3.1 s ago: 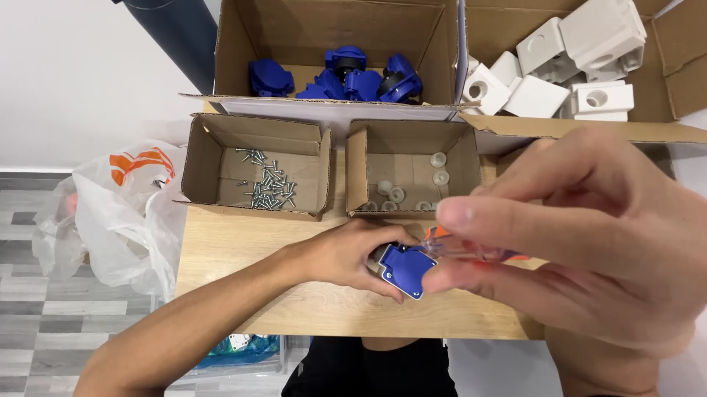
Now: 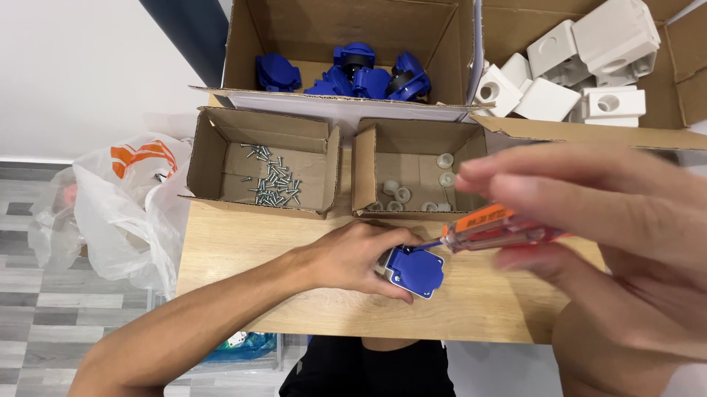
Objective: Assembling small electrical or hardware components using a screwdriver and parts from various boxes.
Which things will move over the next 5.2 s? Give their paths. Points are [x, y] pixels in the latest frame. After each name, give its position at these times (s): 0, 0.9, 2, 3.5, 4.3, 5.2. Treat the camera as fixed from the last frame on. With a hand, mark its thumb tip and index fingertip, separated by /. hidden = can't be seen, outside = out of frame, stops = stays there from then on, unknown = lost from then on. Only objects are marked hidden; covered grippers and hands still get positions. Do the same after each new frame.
orange-handled screwdriver: [470, 233] [467, 262] [470, 205] [641, 274] [478, 331] [497, 329]
assembled blue and white socket: [416, 271] [416, 272] [418, 271] [413, 273] [362, 347] [237, 364]
left hand: [407, 304]/[418, 248] [407, 305]/[421, 250] [416, 302]/[419, 242] [410, 314]/[423, 253] outside/[366, 345] [148, 387]/[236, 327]
right hand: [527, 242]/[518, 178] [562, 250]/[487, 244] [443, 225]/[510, 139] [641, 257]/outside [456, 277]/[448, 242] [482, 287]/[468, 248]

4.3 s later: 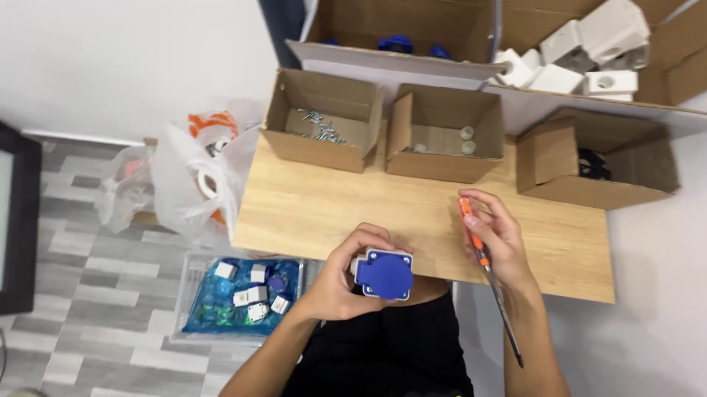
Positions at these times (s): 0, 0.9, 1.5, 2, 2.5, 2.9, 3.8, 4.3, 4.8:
orange-handled screwdriver: [486, 267] [501, 264] [512, 223] [513, 230] [514, 237] [516, 244] [488, 267] [455, 221] [439, 213]
assembled blue and white socket: [384, 275] [285, 267] [173, 237] [243, 313] [227, 318] [206, 293] [206, 288] hidden hidden
left hand: [395, 304]/[393, 250] [227, 256]/[291, 227] [153, 246]/[144, 219] [246, 302]/[231, 312] [238, 310]/[213, 320] [219, 288]/[193, 296] [171, 152]/[161, 140] [448, 58]/[421, 7] [415, 81]/[406, 25]
right hand: [469, 219]/[463, 193] [491, 226]/[481, 196] [517, 208]/[507, 234] [533, 236]/[534, 235] [536, 234]/[533, 236] [519, 226]/[511, 244] [501, 223]/[506, 208] [513, 220]/[521, 218] [488, 222]/[495, 222]

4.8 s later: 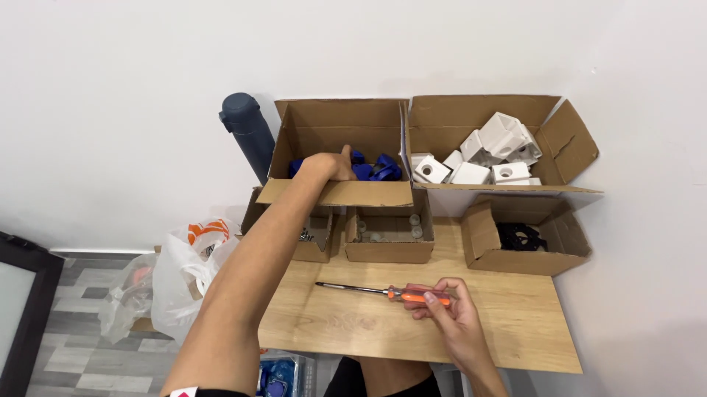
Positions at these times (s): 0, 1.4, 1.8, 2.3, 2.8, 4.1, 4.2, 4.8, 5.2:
blue socket cover with black core: hidden [352, 140] [348, 220] [353, 306] [357, 308] [368, 319] [369, 319] [367, 317] [367, 310]
black gasket: hidden hidden hidden hidden hidden [537, 231] [523, 243] [406, 311] [382, 332]
left hand: [357, 185]/[348, 146] [365, 161]/[352, 131] [366, 249]/[357, 192] [371, 330]/[359, 286] [373, 331]/[350, 288] [383, 338]/[374, 303] [385, 339]/[374, 303] [372, 341]/[363, 299] [362, 321]/[367, 311]
right hand: [429, 296]/[436, 295] [409, 307]/[418, 297] [408, 310]/[416, 301] [402, 309]/[405, 301] [500, 221]/[504, 214] [544, 231]/[533, 221] [535, 245]/[529, 235] [421, 325]/[420, 300] [388, 338]/[393, 331]

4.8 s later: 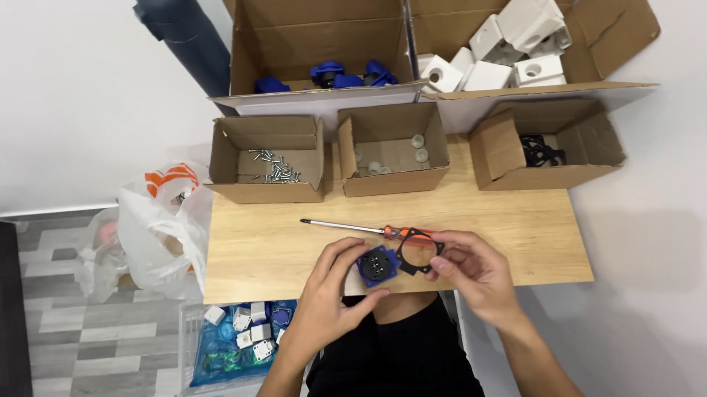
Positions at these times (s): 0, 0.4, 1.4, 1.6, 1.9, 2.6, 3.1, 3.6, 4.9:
blue socket cover with black core: [377, 266] [380, 263] [391, 272] [393, 272] [393, 271] [393, 270] [392, 267] [395, 265] [397, 269]
black gasket: [418, 251] [400, 284] [393, 271] [394, 271] [393, 271] [393, 270] [392, 267] [395, 265] [397, 270]
left hand: [385, 290]/[370, 246] [375, 275]/[380, 265] [411, 306]/[385, 247] [414, 306]/[387, 251] [416, 302]/[385, 253] [416, 298]/[382, 252] [389, 291]/[389, 275] [390, 283]/[389, 283] [392, 286]/[392, 260]
right hand: [436, 265]/[433, 237] [405, 288]/[412, 280] [415, 265]/[404, 264] [417, 266]/[405, 262] [415, 267]/[405, 261] [414, 266]/[407, 261] [401, 294]/[404, 279] [404, 283]/[403, 282] [415, 268]/[411, 261]

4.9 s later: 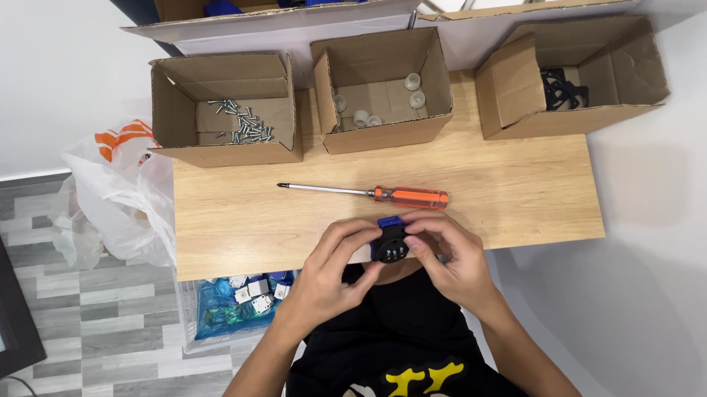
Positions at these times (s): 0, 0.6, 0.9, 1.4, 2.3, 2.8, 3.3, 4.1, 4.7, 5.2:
blue socket cover with black core: [390, 240] [392, 242] [386, 245] [363, 239] [348, 236] [307, 235] [342, 255] [356, 250] [357, 248] [357, 244]
black gasket: [390, 241] [392, 243] [385, 248] [363, 239] [348, 237] [308, 235] hidden hidden hidden hidden
white socket housing: outside outside outside outside outside [381, 235] [370, 249] [358, 257] stops
left hand: [384, 259]/[383, 233] [380, 256]/[381, 247] [373, 247]/[370, 247] [388, 261]/[381, 208] [374, 250]/[362, 202] [306, 255]/[301, 195] [359, 288]/[345, 229] [368, 282]/[355, 231] [369, 276]/[356, 244] [385, 252]/[372, 218]
right hand: [410, 238]/[406, 230] [405, 238]/[408, 236] [397, 248]/[402, 244] [415, 203]/[416, 197] outside [384, 267]/[386, 206] [364, 277]/[356, 209] [368, 272]/[354, 212] [371, 271]/[354, 210] [360, 270]/[355, 224]

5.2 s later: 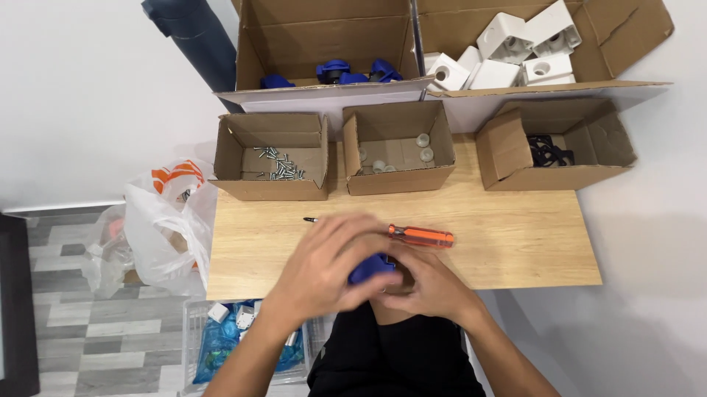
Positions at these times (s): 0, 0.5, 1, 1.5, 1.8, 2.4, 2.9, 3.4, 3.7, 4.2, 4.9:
blue socket cover with black core: [371, 270] [373, 273] [375, 274] [383, 267] [406, 269] [404, 256] [409, 260] stops
white socket housing: [373, 280] [374, 278] [376, 278] [381, 270] [402, 271] [397, 261] [402, 263] stops
small translucent white plug: hidden hidden hidden [360, 204] [326, 279] [345, 289] [371, 268] [376, 269] stops
left hand: [396, 274]/[386, 244] [411, 138]/[415, 138] [407, 145]/[412, 148] [363, 212]/[352, 211] [331, 285]/[334, 271] [352, 296]/[350, 283] [373, 274]/[375, 264] [381, 273]/[381, 267] [381, 278]/[375, 260] [377, 271]/[379, 271] [380, 279]/[380, 267]
right hand: [372, 297]/[370, 255] [371, 306]/[367, 255] [371, 303]/[371, 252] [366, 297]/[392, 244] [392, 313]/[414, 237] [399, 286]/[417, 254] [401, 281]/[404, 238] stops

